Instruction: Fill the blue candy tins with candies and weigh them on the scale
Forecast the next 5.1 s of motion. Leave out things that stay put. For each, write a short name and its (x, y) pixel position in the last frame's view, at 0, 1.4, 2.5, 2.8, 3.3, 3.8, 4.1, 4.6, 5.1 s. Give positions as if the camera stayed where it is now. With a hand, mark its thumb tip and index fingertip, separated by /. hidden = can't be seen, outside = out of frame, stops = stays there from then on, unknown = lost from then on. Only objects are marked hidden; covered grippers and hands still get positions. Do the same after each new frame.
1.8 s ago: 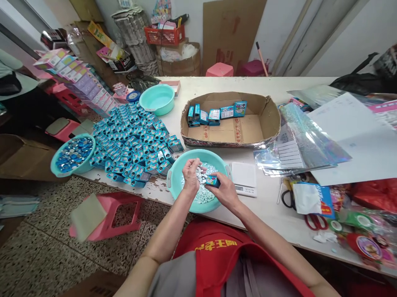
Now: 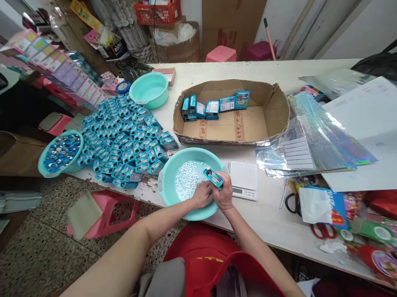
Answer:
blue candy tin: (213, 177) (200, 185) (204, 181) (203, 176) (252, 171) (251, 168) stops
blue candy tin: (213, 107) (213, 107) (213, 107) (213, 107) (213, 107) (217, 101) (216, 178) (210, 192) (224, 200)
right hand: (211, 180)/(216, 173) (197, 187)/(199, 180) (199, 185)/(205, 178) (199, 180)/(204, 173) (250, 173)/(255, 169) (261, 177)/(277, 167) (215, 181)/(215, 172) (202, 206)/(209, 183) (217, 208)/(222, 187)

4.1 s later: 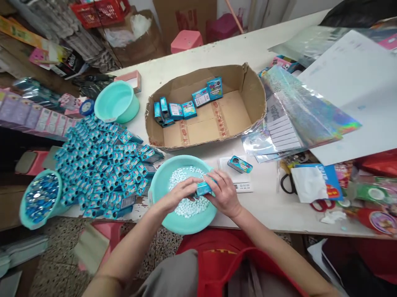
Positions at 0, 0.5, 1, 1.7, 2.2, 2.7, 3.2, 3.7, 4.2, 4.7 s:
blue candy tin: (240, 165) (240, 165) (240, 165) (240, 165) (240, 165) (215, 183) (198, 190) (200, 187) (237, 169) (236, 168)
blue candy tin: (204, 188) (201, 206) (217, 210) (266, 210) (258, 204) stops
left hand: (194, 180)/(198, 180) (197, 198)/(199, 194) (189, 184)/(185, 179) (187, 186)/(187, 193) (185, 178)/(186, 185) (168, 168)/(176, 179) (170, 168)/(179, 180) (164, 165)/(176, 173) (184, 190)/(185, 186) (188, 186)/(188, 184)
right hand: (205, 191)/(202, 181) (195, 224)/(198, 196) (211, 223)/(214, 194) (248, 204)/(276, 206) (251, 192)/(281, 184) (213, 188)/(218, 179) (195, 194)/(197, 186) (200, 192)/(202, 184) (233, 172)/(241, 163) (278, 188)/(287, 181)

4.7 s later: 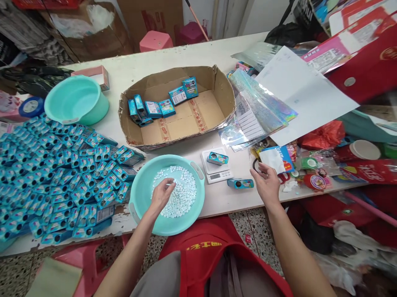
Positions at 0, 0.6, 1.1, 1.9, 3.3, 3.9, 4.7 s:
blue candy tin: (217, 158) (218, 159) (193, 176) (221, 158) (225, 160) (194, 179) (171, 190)
left hand: (175, 183)/(175, 181) (175, 184)/(175, 182) (171, 165)/(183, 164) (171, 180)/(171, 176) (229, 167)/(230, 158) (168, 173)/(174, 172) (167, 203)/(166, 187)
right hand: (252, 169)/(258, 163) (220, 164)/(226, 154) (200, 177)/(195, 172) (224, 163)/(231, 152) (250, 180)/(256, 166) (198, 185)/(195, 176) (173, 200)/(172, 184)

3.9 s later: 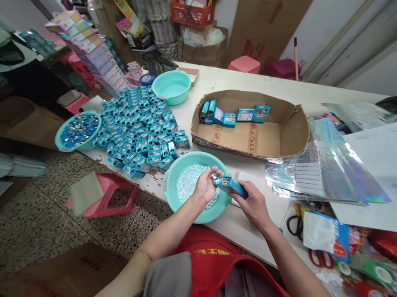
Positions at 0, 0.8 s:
blue candy tin: (230, 185) (205, 181)
left hand: (212, 166)/(217, 169) (200, 188)/(205, 175)
right hand: (231, 191)/(232, 183) (203, 189)/(207, 177)

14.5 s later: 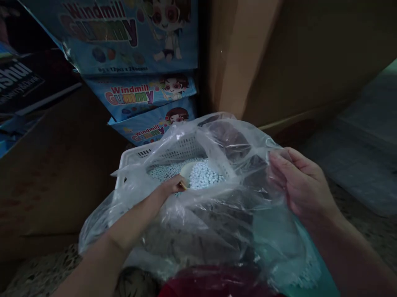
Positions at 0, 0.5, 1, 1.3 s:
small yellow bowl: (200, 174) (172, 163) (278, 225) (307, 243)
large clear plastic bag: (198, 194) (190, 201) (185, 186) (203, 192)
left hand: (188, 181)/(188, 180) (162, 177)/(164, 170) (250, 226)/(249, 203) (295, 247)/(280, 213)
right hand: (269, 154)/(279, 166) (276, 154)/(292, 167) (268, 139)/(278, 138) (280, 145)/(288, 143)

